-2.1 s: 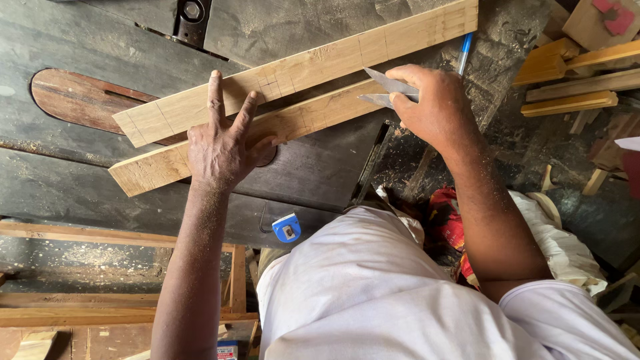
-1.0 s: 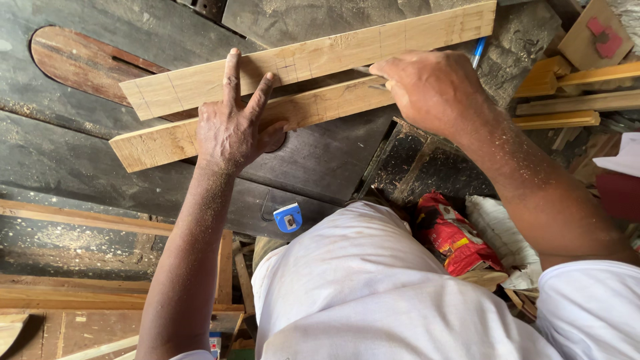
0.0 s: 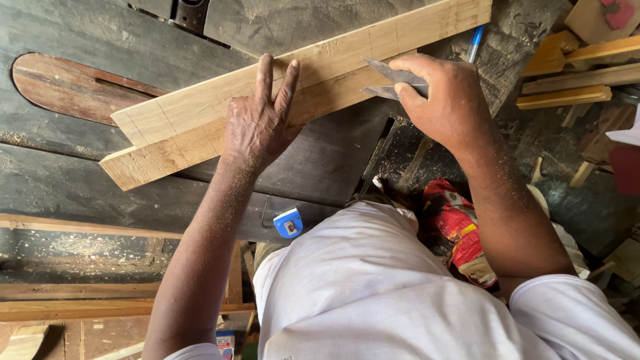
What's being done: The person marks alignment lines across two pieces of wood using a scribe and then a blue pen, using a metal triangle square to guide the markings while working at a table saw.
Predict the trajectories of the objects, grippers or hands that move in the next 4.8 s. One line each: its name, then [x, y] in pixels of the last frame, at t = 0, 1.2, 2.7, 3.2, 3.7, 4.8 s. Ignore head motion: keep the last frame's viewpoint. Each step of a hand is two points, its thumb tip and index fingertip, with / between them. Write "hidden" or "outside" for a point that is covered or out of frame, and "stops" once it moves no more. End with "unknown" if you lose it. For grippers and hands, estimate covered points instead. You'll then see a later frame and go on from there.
long wooden plank with pencil lines: [304, 67] [306, 65] [304, 68] [306, 66] [305, 66] [297, 87]
shorter wooden plank: [266, 118] [266, 115] [265, 118] [266, 116] [266, 118] [264, 133]
metal dividers (scribe): [404, 84] [407, 89] [373, 80] [396, 82] [404, 82] [390, 111]
left hand: [300, 127]/[293, 59] [273, 139]/[244, 67] [269, 137]/[247, 68] [270, 138]/[246, 67] [271, 138]/[246, 68] [342, 117]/[343, 97]
right hand: [400, 82]/[397, 59] [409, 88]/[408, 68] [387, 78]/[373, 68] [398, 78]/[394, 62] [411, 78]/[403, 60] [394, 110]/[391, 91]

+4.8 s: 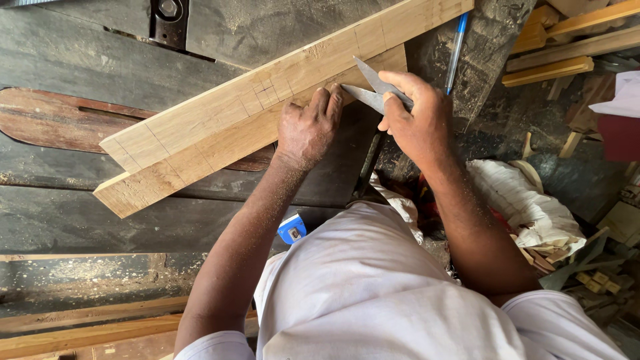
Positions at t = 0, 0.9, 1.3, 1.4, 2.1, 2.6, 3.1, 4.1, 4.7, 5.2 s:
shorter wooden plank: [255, 132] [251, 130] [250, 129] [250, 128] [221, 136] [227, 139] [232, 135] [238, 133] [238, 133] [247, 136]
metal dividers (scribe): [384, 95] [375, 98] [374, 89] [373, 81] [379, 89] [384, 97] [363, 86] [367, 103] [365, 104] [377, 91]
left hand: [334, 106]/[333, 84] [336, 101]/[332, 81] [335, 100]/[332, 80] [335, 100]/[333, 77] [379, 85]/[376, 67] [351, 97]/[366, 61] [333, 115]/[332, 95] [334, 105]/[331, 92] [334, 106]/[332, 91] [298, 152]/[265, 88]
right hand: [388, 95]/[383, 74] [376, 105]/[379, 83] [371, 89]/[374, 66] [369, 81]/[371, 61] [368, 87]/[373, 73] [369, 89]/[373, 69] [368, 87]/[369, 69] [371, 115]/[376, 90] [367, 116]/[372, 93] [378, 100]/[381, 77]

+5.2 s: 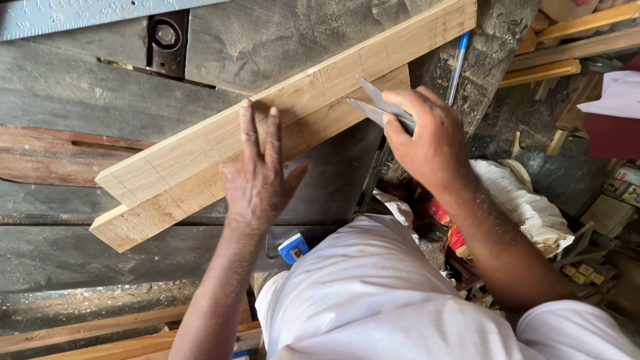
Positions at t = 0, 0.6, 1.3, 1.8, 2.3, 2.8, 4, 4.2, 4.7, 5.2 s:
metal dividers (scribe): [386, 109] [378, 96] [390, 100] [393, 105] [393, 109] [394, 113] [395, 113] [386, 107] [367, 96] [359, 101]
left hand: [305, 169]/[270, 109] [294, 158]/[273, 106] stops
right hand: [388, 117]/[390, 95] [383, 102]/[377, 86] [390, 105]/[390, 86] [394, 109]/[395, 89] [397, 116]/[402, 97] [398, 119]/[399, 103] [403, 118]/[403, 105] [394, 114]/[392, 102] [376, 107]/[374, 103] [376, 110]/[369, 107]

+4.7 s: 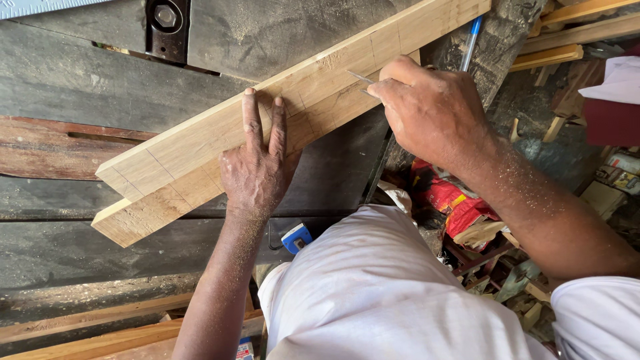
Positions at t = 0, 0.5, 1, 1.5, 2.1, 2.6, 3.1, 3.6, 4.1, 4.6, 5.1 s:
metal dividers (scribe): [368, 84] [359, 90] [390, 86] [398, 92] [402, 101] [405, 101] [401, 105] [389, 99] [375, 92] [403, 90] [397, 97]
left hand: [295, 149]/[277, 99] [296, 148]/[277, 96] [294, 147]/[275, 96] [297, 145]/[272, 96] [301, 152]/[268, 86] [304, 150]/[271, 89] [306, 146]/[270, 85] [305, 143]/[272, 84] stops
right hand: [378, 96]/[376, 91] [378, 99]/[370, 96] [397, 80]/[394, 76] [403, 90]/[398, 83] [410, 95]/[400, 85] [409, 98]/[405, 79] [411, 110]/[406, 92] [396, 94]/[377, 88] [395, 86]/[373, 83] [404, 89]/[401, 70] [406, 99]/[405, 84]

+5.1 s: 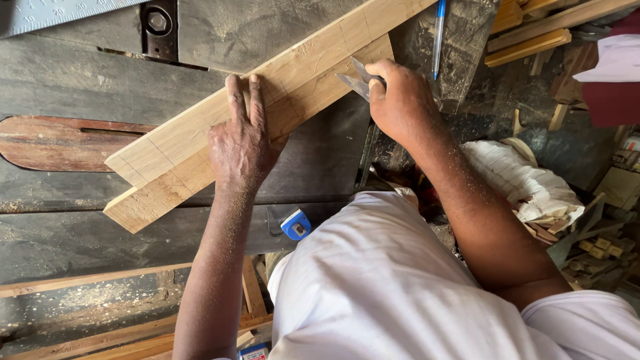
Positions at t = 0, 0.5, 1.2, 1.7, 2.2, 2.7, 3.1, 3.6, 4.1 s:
long wooden plank with pencil lines: [281, 75] [281, 76] [280, 76] [274, 79] [293, 90] [277, 115] [232, 174] [153, 239] [82, 217]
shorter wooden plank: [252, 134] [253, 133] [252, 137] [255, 132] [263, 140] [270, 152] [214, 227] [189, 248] [156, 216]
metal dividers (scribe): [363, 82] [363, 79] [364, 74] [388, 81] [388, 110] [361, 144] [324, 148] [281, 200] [281, 200]
left hand: [285, 132]/[250, 75] [288, 132]/[250, 76] [287, 135]/[249, 79] [278, 139]/[236, 81] [279, 156]/[234, 94] [266, 171]/[252, 114] [223, 262]/[170, 227] [210, 291]/[136, 280] [157, 226]/[109, 219]
right hand: [373, 84]/[373, 71] [361, 78]/[345, 72] [370, 77]/[368, 61] [388, 85]/[388, 57] [380, 129]/[377, 108] [344, 156]/[354, 153] [311, 162]/[326, 153] [230, 271]/[206, 206] [135, 189]/[145, 151]

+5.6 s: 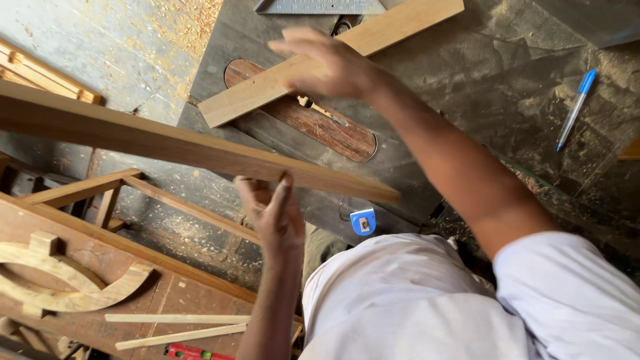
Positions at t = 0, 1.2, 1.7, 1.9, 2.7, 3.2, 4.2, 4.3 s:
long wooden plank with pencil lines: [225, 157] [377, 91] [376, 84] [376, 84] [371, 86] [356, 93] [347, 98] [347, 98]
shorter wooden plank: [332, 61] [329, 57] [374, 140] [368, 125] [364, 123] [360, 127] stops
metal dividers (scribe): [435, 145] [435, 145] [435, 145] [435, 145] [471, 147] [399, 78] [363, 84] [365, 84]
left hand: [288, 180]/[261, 166] [308, 153]/[288, 121] [317, 189]/[306, 150] [317, 175]/[302, 143] [335, 160]/[319, 106] [340, 160]/[321, 107] [348, 158]/[325, 108] [349, 157]/[325, 108]
right hand: [286, 92]/[270, 43] [371, 57]/[359, 25] [421, 137]/[403, 108] [414, 121]/[411, 92] [471, 165]/[472, 119] [423, 80]/[402, 63] [383, 74]/[376, 71] [384, 74]/[378, 71]

